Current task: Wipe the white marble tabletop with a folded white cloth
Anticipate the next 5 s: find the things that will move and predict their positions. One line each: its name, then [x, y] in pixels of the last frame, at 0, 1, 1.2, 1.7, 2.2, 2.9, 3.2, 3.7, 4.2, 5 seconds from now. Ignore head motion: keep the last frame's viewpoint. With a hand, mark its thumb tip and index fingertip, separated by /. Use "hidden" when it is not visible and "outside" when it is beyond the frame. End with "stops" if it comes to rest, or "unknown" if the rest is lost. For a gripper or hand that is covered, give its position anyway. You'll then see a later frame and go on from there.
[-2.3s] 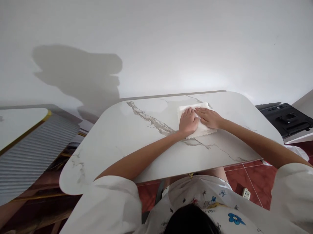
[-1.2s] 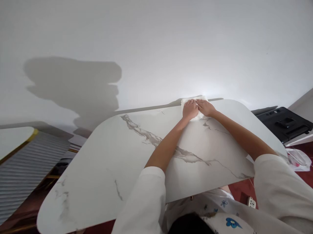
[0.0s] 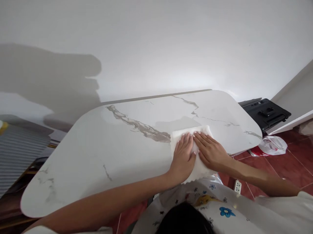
folded white cloth: [194, 153] [193, 106] [188, 101] [188, 98] [198, 98] [196, 117] [186, 136] [205, 155] [224, 133] [199, 99]
left hand: [193, 152]/[194, 134] [193, 104]/[192, 98] [189, 99]/[189, 93] [189, 96]/[188, 92] [199, 96]/[198, 91] [197, 115]/[197, 108] [186, 134]/[187, 124] [204, 157]/[205, 136] [227, 131]/[223, 120] [201, 97]/[199, 92]
right hand: [198, 151]/[190, 136] [194, 104]/[190, 99] [191, 98]/[187, 95] [191, 95]/[187, 92] [201, 96]/[197, 92] [199, 115]/[197, 108] [189, 134]/[186, 124] [210, 153]/[202, 138] [228, 129]/[221, 119] [202, 97]/[197, 93]

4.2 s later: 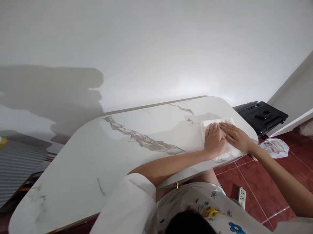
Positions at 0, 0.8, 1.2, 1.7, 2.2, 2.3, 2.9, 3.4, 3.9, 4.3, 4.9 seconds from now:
folded white cloth: [220, 139] [195, 106] [198, 102] [209, 108] [214, 126] [215, 131] [236, 142] [235, 120] [221, 105] [208, 103] [165, 110]
left hand: [222, 137]/[219, 125] [197, 103]/[194, 99] [201, 101]/[198, 96] [211, 106]/[208, 101] [215, 124]/[213, 116] [217, 129]/[214, 120] [239, 140]/[234, 129] [238, 119]/[233, 111] [223, 103]/[219, 97] [211, 100]/[209, 95] [166, 108]/[168, 105]
right hand: [224, 135]/[217, 125] [197, 103]/[193, 99] [201, 101]/[197, 97] [211, 105]/[206, 101] [217, 124]/[210, 116] [218, 128]/[211, 120] [238, 140]/[231, 129] [237, 117]/[230, 111] [224, 102]/[219, 99] [211, 98]/[208, 97] [168, 106]/[166, 106]

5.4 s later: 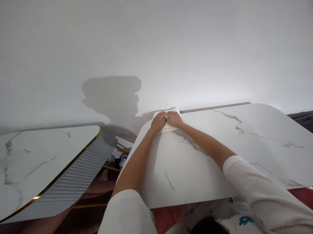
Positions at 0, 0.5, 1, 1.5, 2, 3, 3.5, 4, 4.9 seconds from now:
folded white cloth: [166, 120] [140, 142] [132, 184] [135, 178] [143, 136] [149, 138] [141, 180] [165, 162] [162, 121]
left hand: [164, 117]/[166, 113] [139, 138]/[142, 129] [128, 180]/[128, 165] [134, 173]/[135, 159] [141, 134]/[144, 128] [146, 136]/[149, 128] [138, 175]/[138, 161] [161, 157]/[159, 146] [160, 119]/[161, 114]
right hand: [167, 117]/[167, 116] [140, 138]/[140, 132] [131, 183]/[129, 167] [136, 175]/[134, 162] [143, 133]/[141, 129] [147, 137]/[148, 129] [141, 178]/[137, 164] [164, 158]/[160, 148] [163, 118]/[161, 116]

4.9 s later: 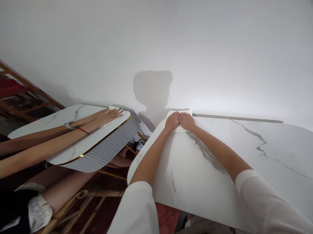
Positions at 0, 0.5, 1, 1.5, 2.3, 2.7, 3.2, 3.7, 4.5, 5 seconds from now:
folded white cloth: [179, 120] [189, 127] [174, 161] [191, 175] [195, 123] [203, 121] [211, 130] [203, 159] [225, 173] [216, 134]
left hand: [179, 118]/[180, 113] [187, 124]/[190, 119] [172, 157]/[178, 144] [189, 168]/[190, 154] [195, 120]/[197, 116] [202, 118]/[203, 113] [211, 127]/[212, 120] [204, 156]/[204, 144] [227, 170]/[224, 153] [217, 131]/[216, 124]
right hand: [181, 118]/[179, 115] [189, 126]/[189, 120] [174, 162]/[175, 148] [193, 176]/[190, 159] [196, 121]/[194, 116] [205, 119]/[203, 115] [213, 129]/[213, 122] [207, 160]/[205, 146] [232, 174]/[225, 158] [219, 133]/[216, 126]

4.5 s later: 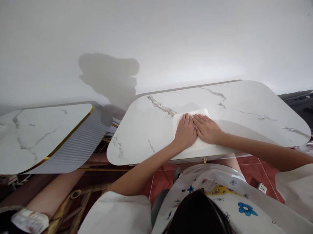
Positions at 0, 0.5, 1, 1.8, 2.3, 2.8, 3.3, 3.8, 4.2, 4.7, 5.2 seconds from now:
folded white cloth: [193, 129] [185, 103] [183, 94] [189, 112] [198, 137] [207, 113] [195, 95] [204, 91] [207, 101] [204, 129] [225, 138]
left hand: [194, 127]/[191, 116] [185, 100]/[185, 94] [184, 91]/[183, 86] [190, 108]/[189, 100] [199, 134]/[198, 121] [209, 111]/[207, 102] [196, 92]/[196, 88] [205, 88]/[205, 84] [209, 99]/[208, 92] [205, 126]/[206, 114] [226, 136]/[226, 120]
right hand: [196, 128]/[191, 118] [187, 101]/[184, 95] [186, 92]/[183, 87] [192, 108]/[189, 101] [204, 135]/[197, 124] [212, 111]/[206, 104] [198, 93]/[195, 89] [207, 89]/[203, 85] [211, 100]/[208, 93] [208, 128]/[203, 116] [230, 137]/[222, 123]

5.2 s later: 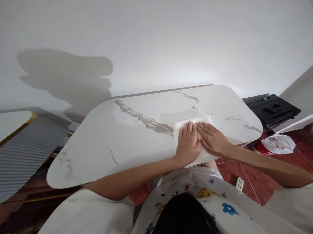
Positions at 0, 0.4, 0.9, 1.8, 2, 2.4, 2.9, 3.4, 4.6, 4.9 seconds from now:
folded white cloth: [196, 140] [198, 121] [184, 102] [198, 101] [198, 111] [201, 133] [221, 131] [207, 106] [208, 102] [211, 113]
left hand: [197, 139]/[197, 123] [199, 118]/[198, 109] [185, 98]/[185, 92] [199, 98]/[198, 92] [200, 108]/[199, 100] [204, 129]/[202, 117] [223, 126]/[220, 115] [209, 101]/[207, 96] [211, 99]/[210, 93] [214, 109]/[213, 102]
right hand: [200, 139]/[192, 126] [201, 118]/[195, 110] [186, 98]/[182, 94] [201, 99]/[196, 94] [202, 108]/[197, 102] [206, 129]/[200, 118] [225, 128]/[217, 117] [209, 103]/[204, 97] [212, 99]/[208, 94] [216, 110]/[211, 103]

